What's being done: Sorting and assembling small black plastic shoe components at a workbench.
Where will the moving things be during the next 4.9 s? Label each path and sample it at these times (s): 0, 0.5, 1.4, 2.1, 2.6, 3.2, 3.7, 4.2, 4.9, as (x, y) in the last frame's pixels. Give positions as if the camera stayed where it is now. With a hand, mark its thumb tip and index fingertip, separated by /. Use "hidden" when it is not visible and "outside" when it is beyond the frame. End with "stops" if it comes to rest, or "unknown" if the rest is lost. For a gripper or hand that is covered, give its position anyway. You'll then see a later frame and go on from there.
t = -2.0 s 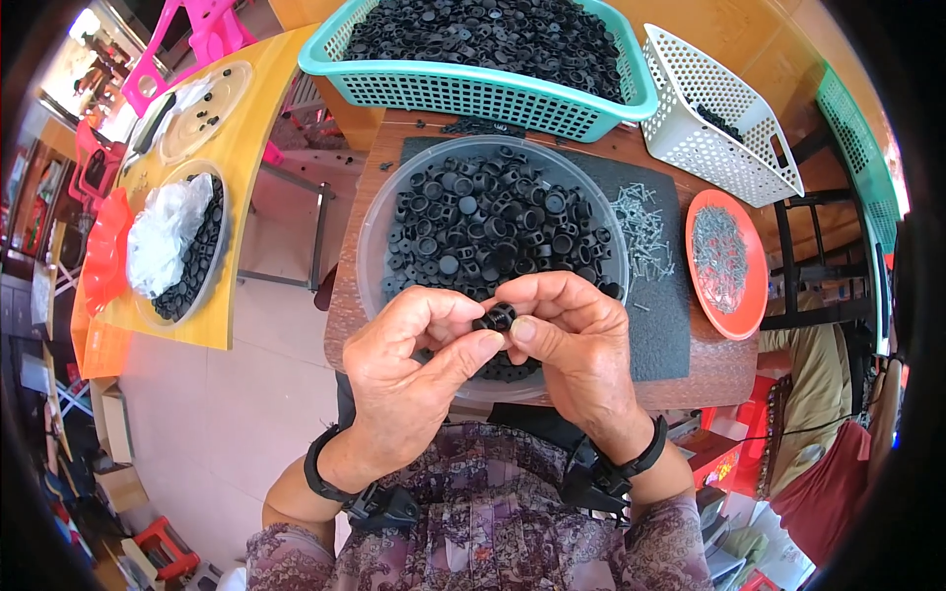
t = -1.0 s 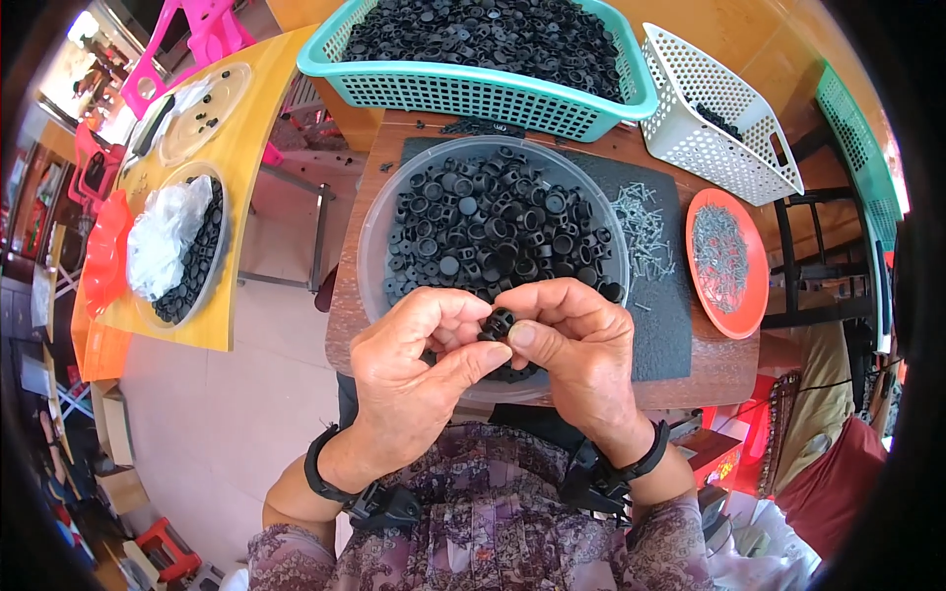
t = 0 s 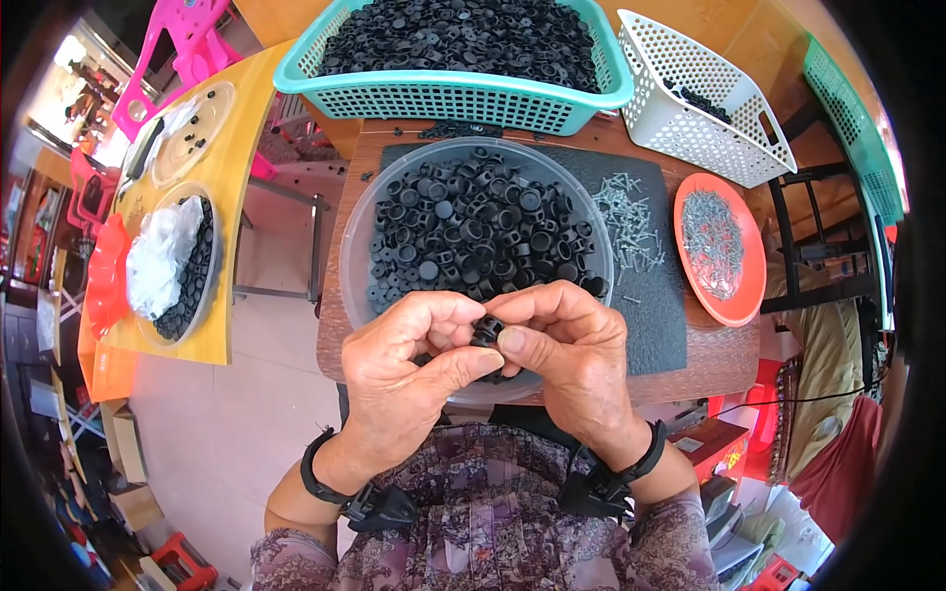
left hand: (493, 356)/(477, 308) (492, 364)/(479, 305) (520, 370)/(482, 333) (411, 326)/(404, 291) (429, 353)/(429, 333) (423, 335)/(424, 326) (413, 335)/(415, 328) (404, 332)/(414, 323) (416, 333)/(413, 310)
right hand: (504, 337)/(501, 308) (502, 340)/(500, 318) (511, 357)/(512, 336) (717, 141)/(710, 135) (720, 140)/(722, 120) (665, 279)/(663, 266) (659, 313)/(662, 295) (655, 300)/(656, 299) (665, 327)/(668, 317)

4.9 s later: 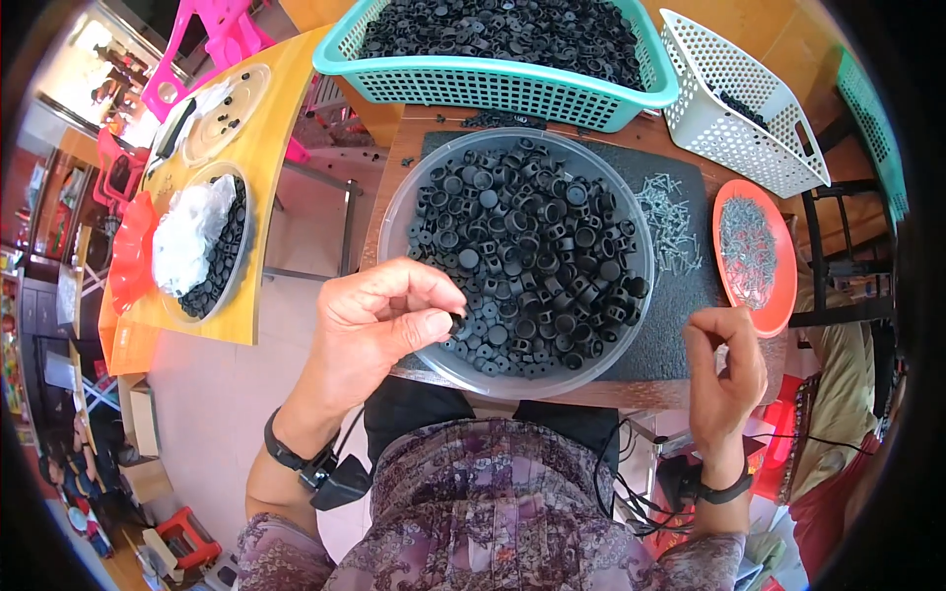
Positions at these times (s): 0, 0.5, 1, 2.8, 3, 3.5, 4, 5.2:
small black plastic plunger: (455, 319) (478, 329) (487, 326) (474, 329) (488, 329) (493, 324) (507, 325) (505, 324)
small metal spring: hidden hidden hidden (490, 329) (503, 332) (507, 326) (517, 324) hidden
left hand: (452, 321)/(450, 298) (478, 346)/(476, 307) (478, 329)/(485, 299) (470, 341)/(467, 308) (485, 342)/(481, 309) (487, 336)/(486, 305) (505, 342)/(494, 307) (510, 348)/(503, 298)
right hand: (698, 331)/(702, 321) (521, 345)/(521, 328) unknown

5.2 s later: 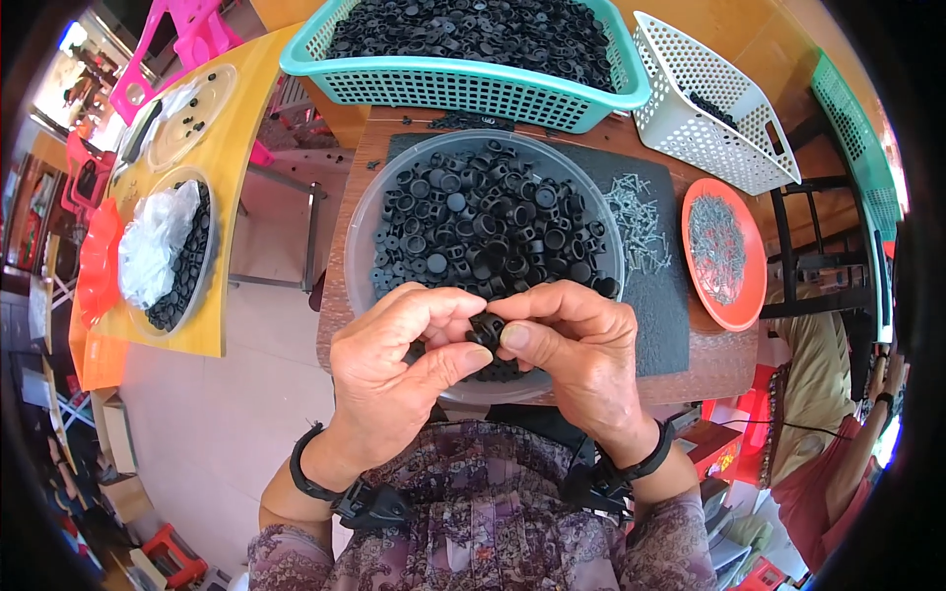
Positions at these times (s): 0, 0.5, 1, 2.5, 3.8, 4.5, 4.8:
small black plastic plunger: hidden hidden hidden hidden hidden (438, 337) (466, 345)
left hand: (485, 355)/(477, 305) (495, 366)/(492, 310) (496, 363)/(493, 310) (440, 337)/(437, 293) (424, 343)/(431, 330) (434, 324)/(425, 296) (461, 333)/(451, 302)
right hand: (507, 333)/(501, 310) (511, 338)/(505, 321) (506, 336)/(499, 322) (692, 191)/(679, 188) (627, 289)/(642, 285) (663, 304)/(664, 282) (528, 349)/(534, 320)

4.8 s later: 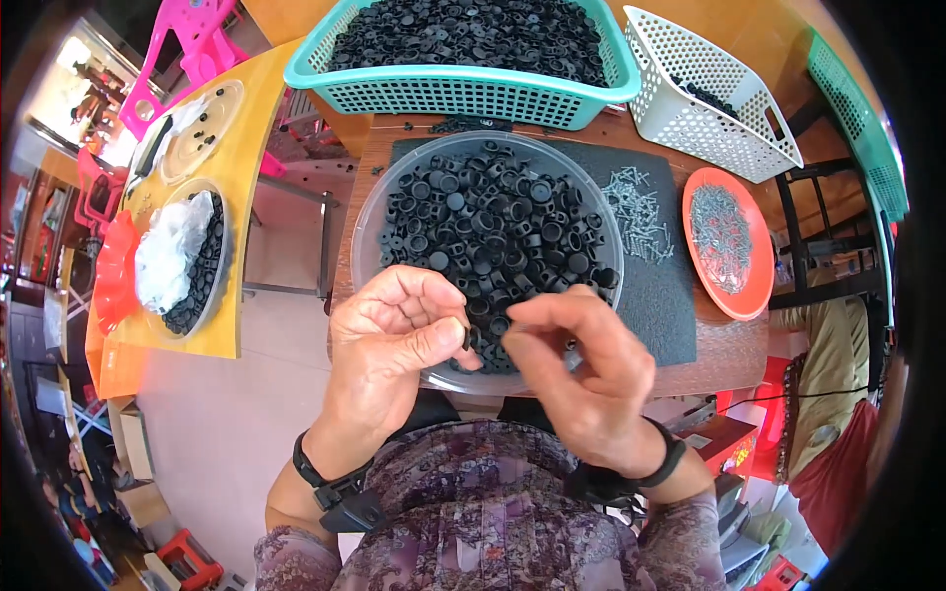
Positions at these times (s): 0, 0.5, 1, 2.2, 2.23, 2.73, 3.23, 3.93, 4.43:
small black plastic plunger: (466, 337) (477, 326) (467, 322) (470, 332) (471, 332) (461, 338) (462, 328) (426, 310) (443, 317)
small metal spring: hidden hidden hidden (478, 329) (478, 329) hidden hidden (440, 305) (458, 316)
left hand: (460, 325)/(451, 296) (483, 348)/(469, 295) (472, 339)/(465, 298) (469, 345)/(458, 299) (469, 346)/(459, 302) (466, 347)/(466, 295) (461, 341)/(453, 288) (430, 319)/(420, 299) (445, 326)/(440, 303)
right hand: (526, 340)/(530, 310) (502, 324)/(509, 296) (500, 332)/(504, 308) (504, 332)/(502, 316) (505, 332)/(502, 316) (491, 346)/(484, 328) (479, 340)/(483, 322) (534, 323)/(519, 296) (516, 348)/(518, 338)

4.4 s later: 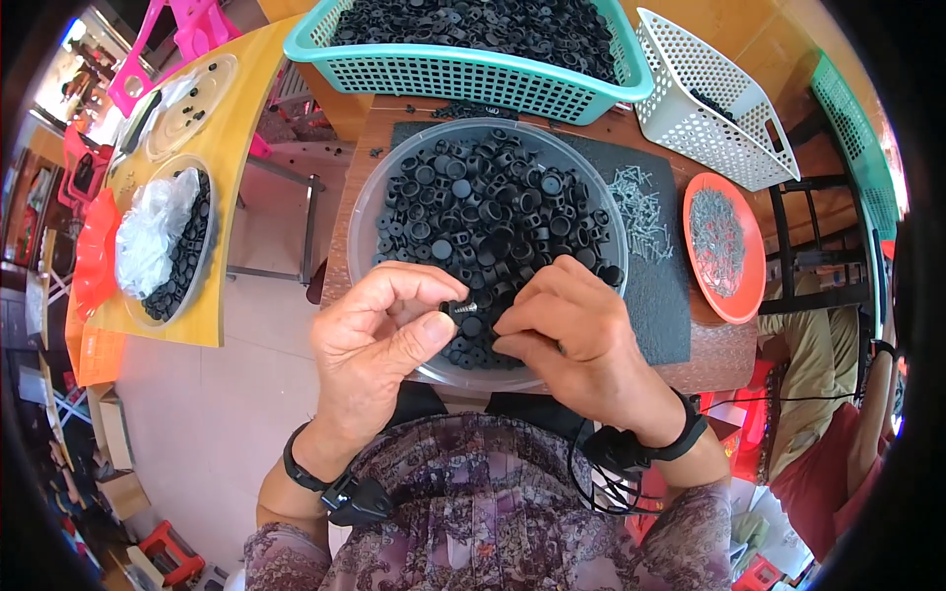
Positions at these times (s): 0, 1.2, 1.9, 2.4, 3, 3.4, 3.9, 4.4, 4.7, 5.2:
small black plastic plunger: (451, 309) (484, 305) (498, 313) (494, 312) (495, 312) (500, 311) (503, 318) (504, 320) (504, 326) (501, 340)
small metal spring: (467, 307) (496, 303) (513, 311) (508, 310) hidden hidden hidden hidden hidden hidden
round black plastic housing: hidden (527, 293) (520, 306) (515, 306) (513, 306) (513, 306) (512, 314) (511, 319) (510, 326) (506, 341)
left hand: (454, 318)/(447, 294) (477, 313)/(475, 287) (494, 331)/(478, 293) (499, 325)/(485, 298) (503, 325)/(489, 298) (507, 322)/(490, 297) (512, 340)/(500, 289) (515, 347)/(501, 288) (507, 349)/(500, 299) (511, 368)/(486, 319)
right hand: (520, 343)/(524, 333) (531, 318)/(534, 276) (531, 317)/(521, 277) (526, 318)/(517, 278) (526, 318)/(518, 279) (525, 320)/(519, 281) (527, 321)/(527, 287) (521, 327)/(518, 305) (519, 333)/(520, 309) (515, 347)/(519, 326)

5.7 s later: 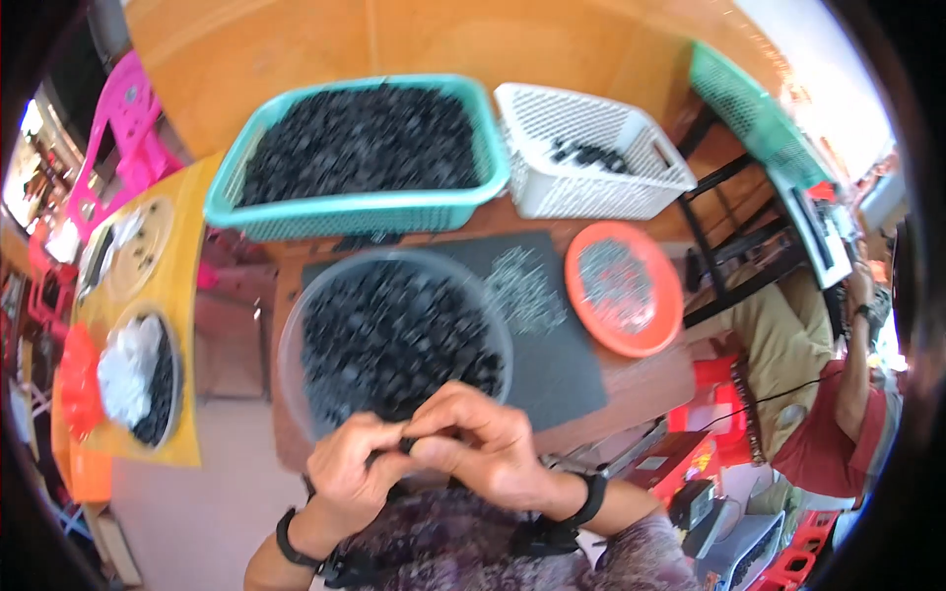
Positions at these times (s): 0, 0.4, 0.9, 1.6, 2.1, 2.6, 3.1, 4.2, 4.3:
small black plastic plunger: hidden hidden hidden hidden (353, 421) (391, 428) (395, 426) (407, 431) (407, 431)
left hand: (429, 457)/(403, 433) (344, 420)/(332, 389) (356, 437)/(353, 421) (352, 425)/(356, 415) (350, 430)/(341, 415) (383, 432)/(385, 406) (391, 433)/(402, 413) (408, 446)/(394, 413) (409, 445)/(395, 413)
right hand: (419, 447)/(414, 432) (577, 211)/(571, 210) (602, 157)/(605, 141) (560, 336)/(558, 326) (525, 325)/(526, 325) (525, 317)/(528, 316) (551, 338)/(548, 327) (431, 434)/(432, 418) (431, 433)/(431, 418)

